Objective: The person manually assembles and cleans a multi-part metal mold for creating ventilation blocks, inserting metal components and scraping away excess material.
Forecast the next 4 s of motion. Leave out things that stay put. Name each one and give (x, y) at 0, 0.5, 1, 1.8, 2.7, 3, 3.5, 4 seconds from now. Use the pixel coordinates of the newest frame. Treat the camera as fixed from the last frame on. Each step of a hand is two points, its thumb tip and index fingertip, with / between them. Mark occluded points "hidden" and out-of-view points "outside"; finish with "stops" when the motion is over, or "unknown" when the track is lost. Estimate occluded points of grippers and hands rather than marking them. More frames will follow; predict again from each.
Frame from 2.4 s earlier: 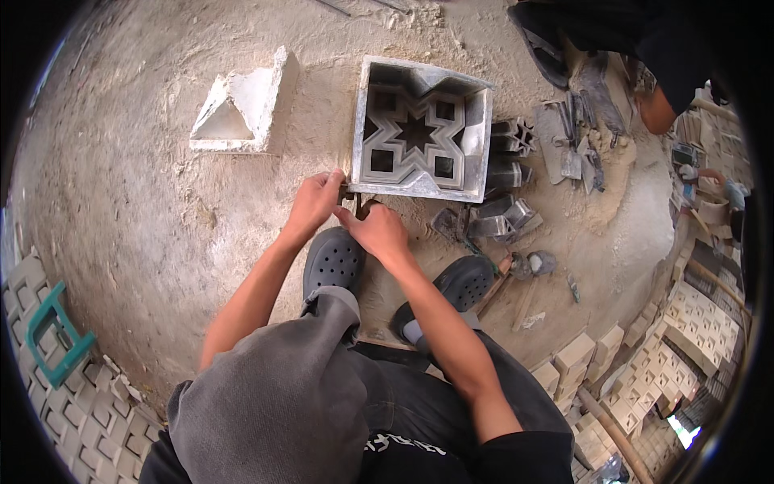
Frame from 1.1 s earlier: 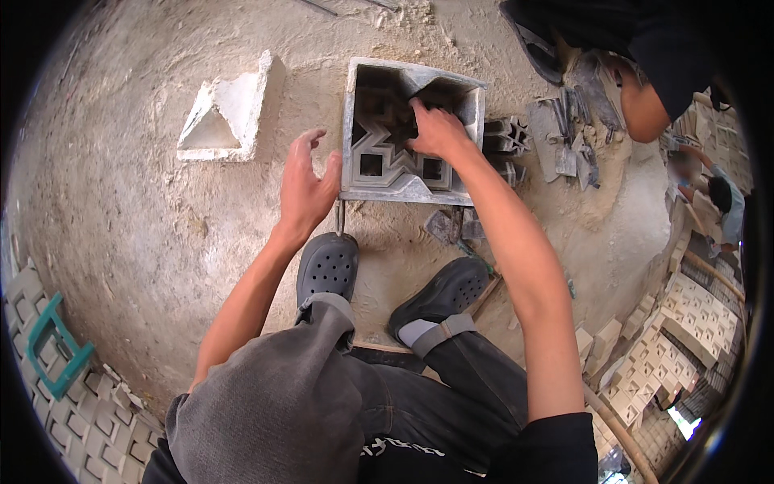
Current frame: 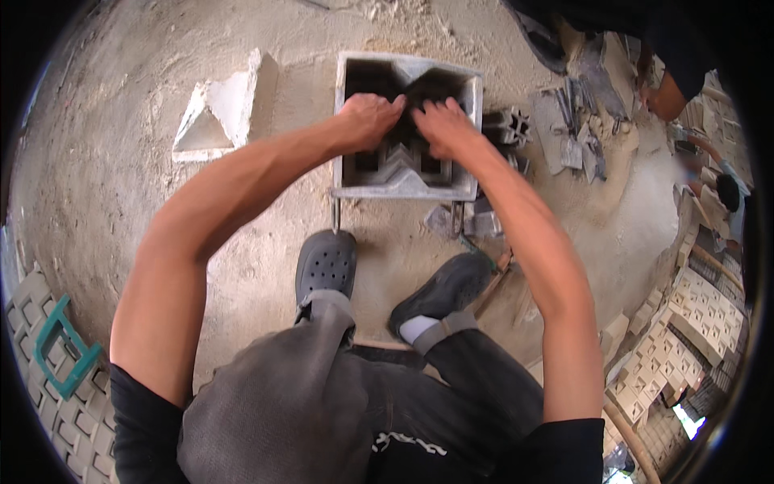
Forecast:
left hand: (369, 138)/(394, 99) (367, 140)/(387, 103) (373, 146)/(395, 102) (373, 146)/(388, 113) (369, 131)/(385, 105) (374, 128)/(387, 107) (366, 140)/(384, 116) (372, 135)/(377, 129)
right hand: (434, 138)/(418, 117) (358, 220)/(389, 232) (332, 221)/(332, 216) (444, 215)/(467, 214) (461, 146)/(461, 143) (435, 135)/(421, 114) (434, 147)/(410, 112) (433, 150)/(408, 116)

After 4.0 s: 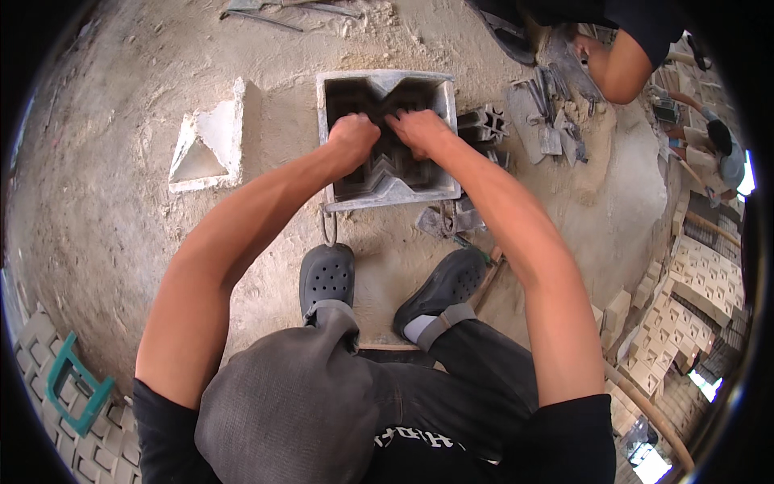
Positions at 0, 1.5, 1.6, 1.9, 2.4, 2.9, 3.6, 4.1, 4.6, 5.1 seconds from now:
star-patterned metal insert plate: (386, 138) (399, 137) (403, 145) (394, 157) (387, 134) (386, 134) (384, 138) stops
left hand: (358, 142)/(362, 135) (355, 157)/(361, 124) (353, 161)/(366, 125) (356, 126)/(377, 119) (387, 109)/(396, 111) (353, 157)/(360, 114) (352, 148)/(359, 127) (352, 151)/(354, 145) (349, 148)/(356, 135) (351, 153)/(361, 138)
right hand: (418, 150)/(391, 119) (444, 161)/(425, 126) (443, 173)/(431, 128) (408, 200)/(436, 144) (369, 166)/(415, 146) (367, 166)/(410, 148) (414, 137)/(407, 116) (421, 153)/(388, 117) (419, 155)/(395, 124) (412, 153)/(390, 124)

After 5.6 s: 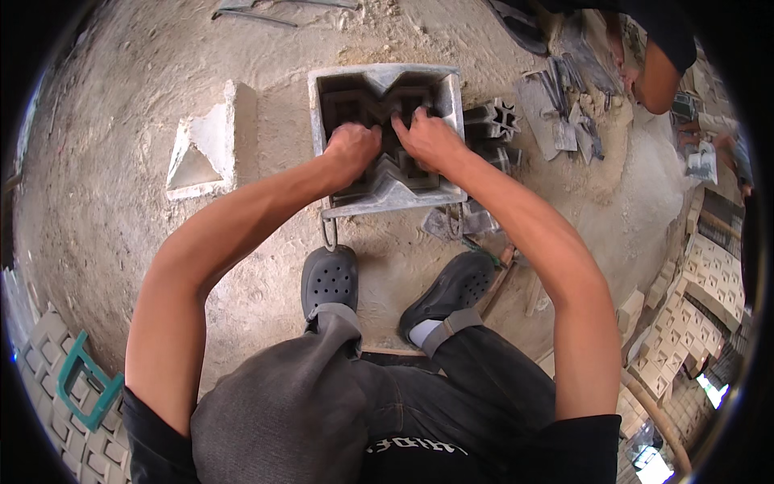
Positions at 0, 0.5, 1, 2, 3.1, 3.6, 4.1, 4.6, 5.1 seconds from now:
left hand: (358, 150)/(365, 137) (358, 148)/(363, 143) (358, 152)/(361, 148) (329, 176)/(319, 157) (362, 223)/(306, 143) (353, 218)/(305, 146) (345, 223)/(311, 158) (357, 223)/(305, 159) (357, 222)/(307, 154)
right hand: (424, 147)/(399, 115) (414, 140)/(414, 131) (422, 138)/(423, 136) (336, 225)/(352, 228) (340, 232)/(332, 228) (323, 244)/(332, 241) (326, 234)/(327, 235) (326, 230)/(330, 232) (319, 225)/(323, 215)

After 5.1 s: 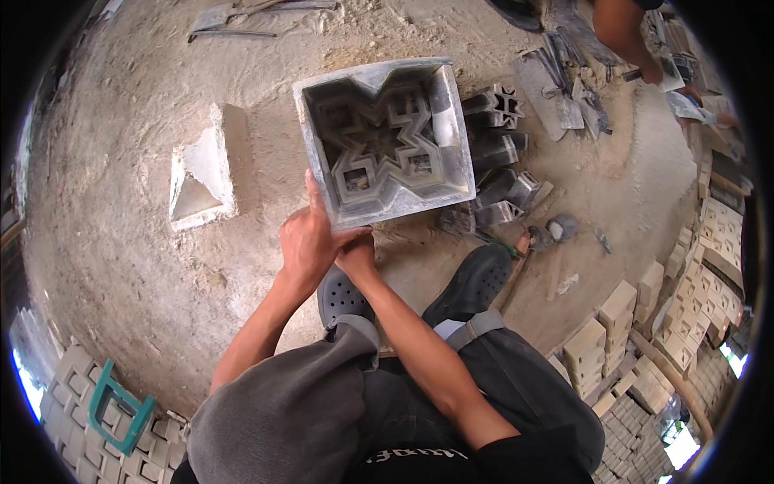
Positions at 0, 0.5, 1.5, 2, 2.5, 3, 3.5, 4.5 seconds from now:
square metal mold box: (386, 140) (389, 138) (397, 125) (397, 137) (398, 123) (402, 121) (403, 118) (404, 124)
star-patterned metal insert plate: (381, 140) (381, 140) (389, 127) (391, 135) stops
left hand: (365, 232)/(305, 171) (359, 227)/(308, 161) (362, 152)/(359, 155) (366, 160)/(364, 161) (352, 161)/(345, 151) (299, 187)/(327, 192) (335, 172)/(358, 183) (342, 138)/(325, 139)
right hand: (328, 236)/(331, 226) (318, 217)/(324, 202) (417, 156)/(415, 130) (416, 156)/(410, 143) (375, 185)/(392, 173) (389, 189)/(394, 184) (387, 191)/(407, 181) (456, 142)/(473, 147)

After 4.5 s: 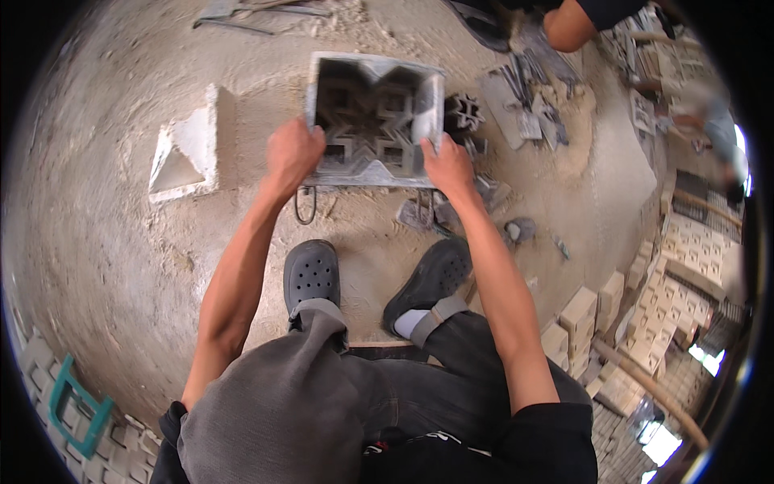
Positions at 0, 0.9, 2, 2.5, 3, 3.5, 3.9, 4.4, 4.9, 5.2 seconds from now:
square metal mold box: (375, 121) (365, 124) (369, 125) (361, 122) stops
green-handled metal trowel: (432, 224) (432, 224) (432, 224) (432, 224) (432, 224) (432, 224) (423, 233) (497, 224) (368, 93) (334, 123)
left hand: (319, 129)/(302, 130) (402, 183)/(435, 156) (404, 187)/(435, 152) (393, 185)/(424, 146) (389, 190)/(409, 148) (308, 219)/(350, 175) (305, 206)/(324, 134) (294, 225)/(265, 166) (306, 216)/(285, 187) (308, 216)/(290, 187)
right hand: (421, 140)/(436, 147) (393, 185)/(410, 199) (401, 201)/(410, 205) (396, 186)/(404, 196) (404, 215)/(425, 215) (466, 256)/(475, 245) (429, 250)/(442, 249) (471, 233)/(484, 252) (290, 109)/(336, 151) (285, 134)/(311, 165)

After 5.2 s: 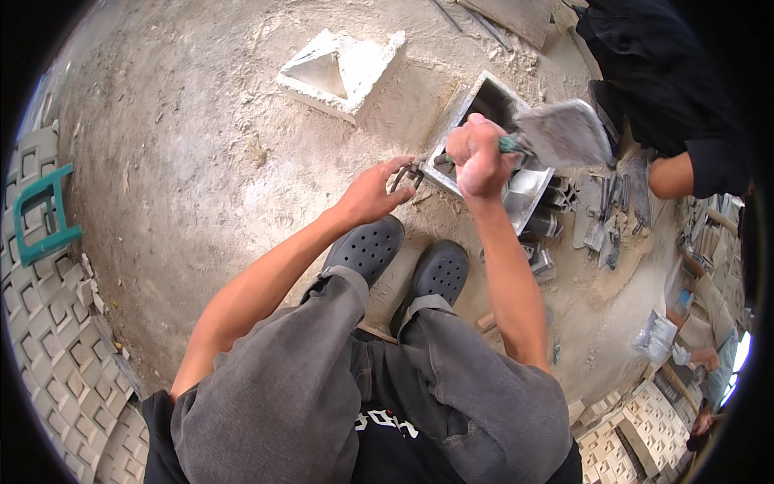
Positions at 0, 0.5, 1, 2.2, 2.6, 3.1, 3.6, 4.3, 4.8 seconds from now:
green-handled metal trowel: (526, 142) (565, 162) (631, 150) (624, 239) (599, 272) (590, 272) (604, 272) (597, 277) (584, 281)
left hand: (415, 192)/(412, 159) (439, 196)/(427, 146) (447, 201)/(423, 143) (462, 95)/(466, 75) (476, 80)/(463, 53) (473, 24)/(475, 11) (453, 143)/(450, 132) (472, 127)/(453, 104) (474, 114)/(466, 101)
right hand: (476, 119)/(474, 155) (525, 132)/(519, 162) (614, 126)/(603, 147) (570, 250)/(563, 275) (522, 291)/(515, 309) (511, 291)/(507, 306) (515, 287)/(512, 307) (505, 291)/(499, 306) (500, 296)/(495, 309)

